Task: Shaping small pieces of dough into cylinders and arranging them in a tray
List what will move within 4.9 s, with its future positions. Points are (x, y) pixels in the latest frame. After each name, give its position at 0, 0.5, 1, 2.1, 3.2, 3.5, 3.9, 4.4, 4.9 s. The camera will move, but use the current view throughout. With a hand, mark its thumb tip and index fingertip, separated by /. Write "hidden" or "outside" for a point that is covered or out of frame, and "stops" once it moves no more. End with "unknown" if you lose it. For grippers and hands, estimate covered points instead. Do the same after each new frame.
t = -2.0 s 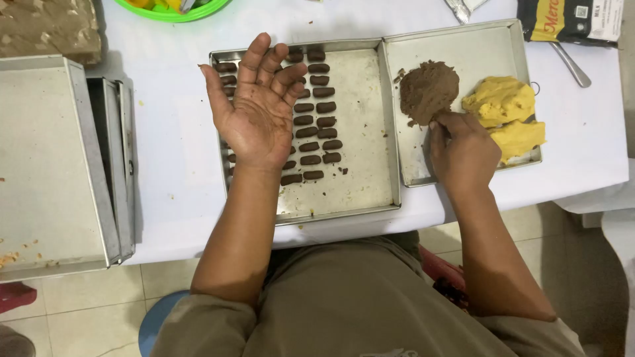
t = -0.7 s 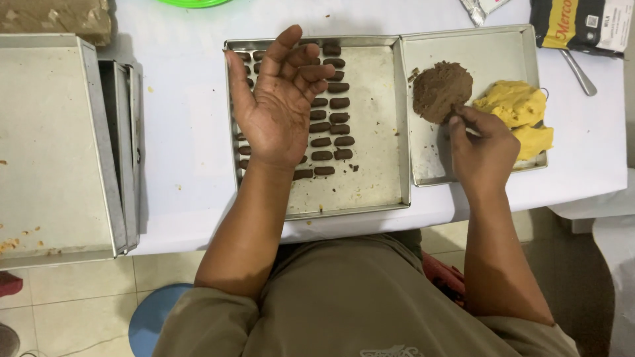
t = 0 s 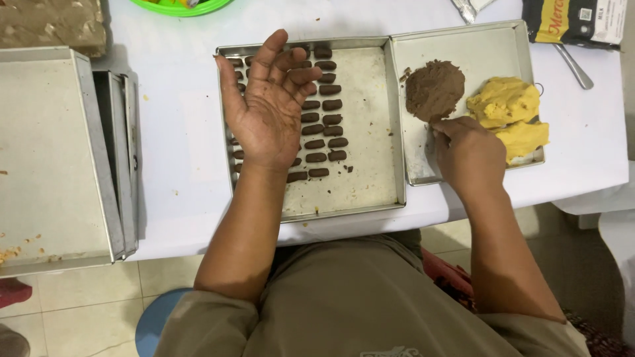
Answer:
small brown dough piece: (435, 123) (334, 97) hidden hidden hidden (277, 103) hidden hidden hidden
left hand: (218, 66)/(285, 36) (273, 57)/(332, 58) (254, 55)/(311, 54) (274, 58)/(316, 48) (226, 55)/(299, 30) (202, 65)/(260, 22) (260, 55)/(328, 38) (205, 66)/(273, 15) (226, 61)/(305, 22)
right hand: (439, 134)/(433, 123) (335, 106)/(332, 96) (296, 106)/(290, 93) (303, 102)/(295, 85) (302, 105)/(284, 93) (300, 129)/(276, 118) (301, 102)/(289, 66) (299, 124)/(277, 110) (306, 111)/(294, 67)

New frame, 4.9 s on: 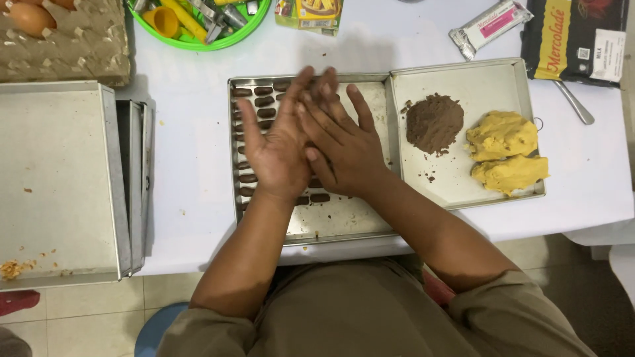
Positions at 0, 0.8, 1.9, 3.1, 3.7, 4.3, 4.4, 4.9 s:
left hand: (237, 103)/(311, 69) (224, 106)/(300, 63) (215, 110)/(285, 59) (214, 110)/(282, 59) stops
right hand: (309, 148)/(300, 107) (305, 157)/(294, 113) (299, 176)/(284, 132) (295, 186)/(272, 145) (296, 172)/(286, 126) (296, 172)/(279, 130) (303, 157)/(293, 113) (308, 151)/(296, 109)

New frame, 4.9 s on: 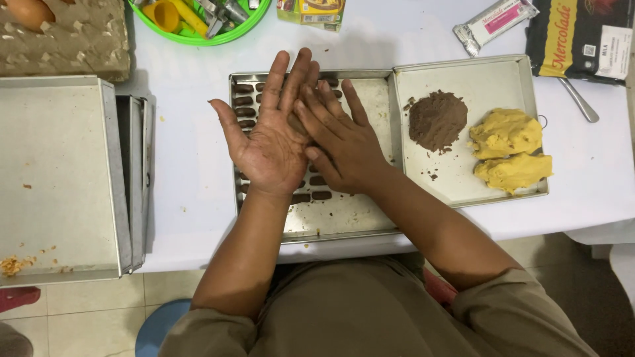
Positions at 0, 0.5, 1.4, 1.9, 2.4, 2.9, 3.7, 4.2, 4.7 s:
small brown dough piece: (297, 123) hidden hidden hidden (303, 140) (303, 140) (307, 136) (315, 124) (302, 139)
left hand: (214, 104)/(283, 53) (217, 102)/(286, 56) (247, 90)/(308, 72) (258, 87)/(321, 77) (255, 88)/(317, 75) (257, 88)/(317, 75) (265, 90)/(320, 75) (287, 90)/(322, 79) (246, 95)/(312, 72)
right hand: (310, 148)/(298, 105) (306, 158)/(287, 129) (307, 151)/(289, 134) (308, 150)/(291, 128) (306, 147)/(297, 126) (310, 148)/(295, 125) (303, 145)/(298, 117) (310, 135)/(310, 103) (295, 154)/(295, 121)

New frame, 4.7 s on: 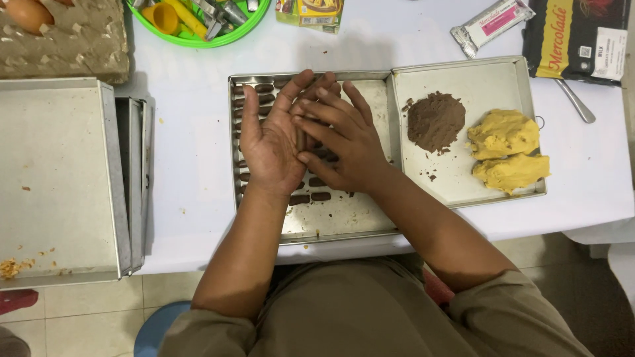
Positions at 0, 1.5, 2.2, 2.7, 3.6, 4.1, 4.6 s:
small brown dough piece: (301, 139) (304, 138) hidden hidden (295, 130) (288, 141) (288, 150)
left hand: (245, 95)/(310, 72) (245, 90)/(315, 74) (225, 96)/(295, 66) (211, 105)/(277, 62) (203, 108)/(272, 57) stops
right hand: (294, 154)/(294, 121) (298, 147)/(303, 125) (297, 158)/(282, 127) (295, 193)/(272, 153) (306, 150)/(294, 109) (303, 148)/(290, 132) (298, 154)/(293, 147)

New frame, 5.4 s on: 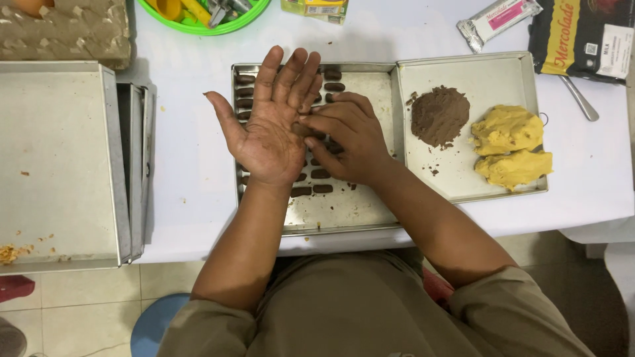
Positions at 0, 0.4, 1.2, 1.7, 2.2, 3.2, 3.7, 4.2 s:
small brown dough piece: (305, 130) (306, 130) (314, 130) (352, 119) (364, 120) (353, 179) (367, 170) (371, 167)
left hand: (209, 99)/(279, 51) (208, 101)/(279, 52) (208, 104)/(277, 53) (194, 113)/(257, 65) (185, 116)/(241, 70) (183, 112)/(236, 65) (187, 109)/(242, 62) (187, 109)/(246, 57)
right hand: (308, 135)/(304, 121) (306, 137)/(306, 121) (316, 135)/(318, 130) (353, 123)/(361, 122) (366, 120)/(369, 117) (354, 183)/(355, 179) (356, 198)/(355, 194) (380, 180)/(380, 177)

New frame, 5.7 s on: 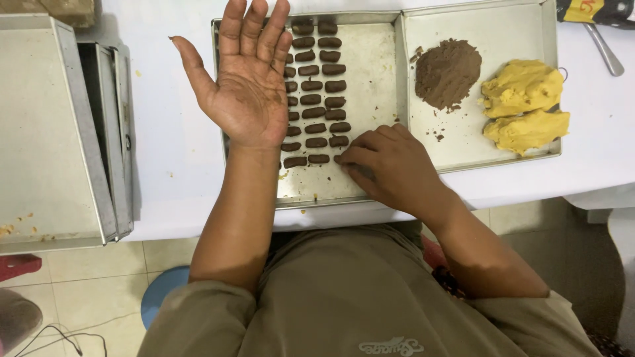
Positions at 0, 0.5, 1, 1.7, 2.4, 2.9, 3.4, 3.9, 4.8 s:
small brown dough piece: hidden hidden hidden hidden hidden (449, 104) (460, 81) (439, 65) (455, 58)
right hand: (342, 165)/(340, 161) (345, 162)/(341, 159) (349, 162)/(355, 153) (442, 94)/(478, 50) (438, 118)/(457, 98) (446, 115)/(451, 111) (455, 87)/(466, 84) (427, 76)/(451, 50) (448, 64)/(466, 49)

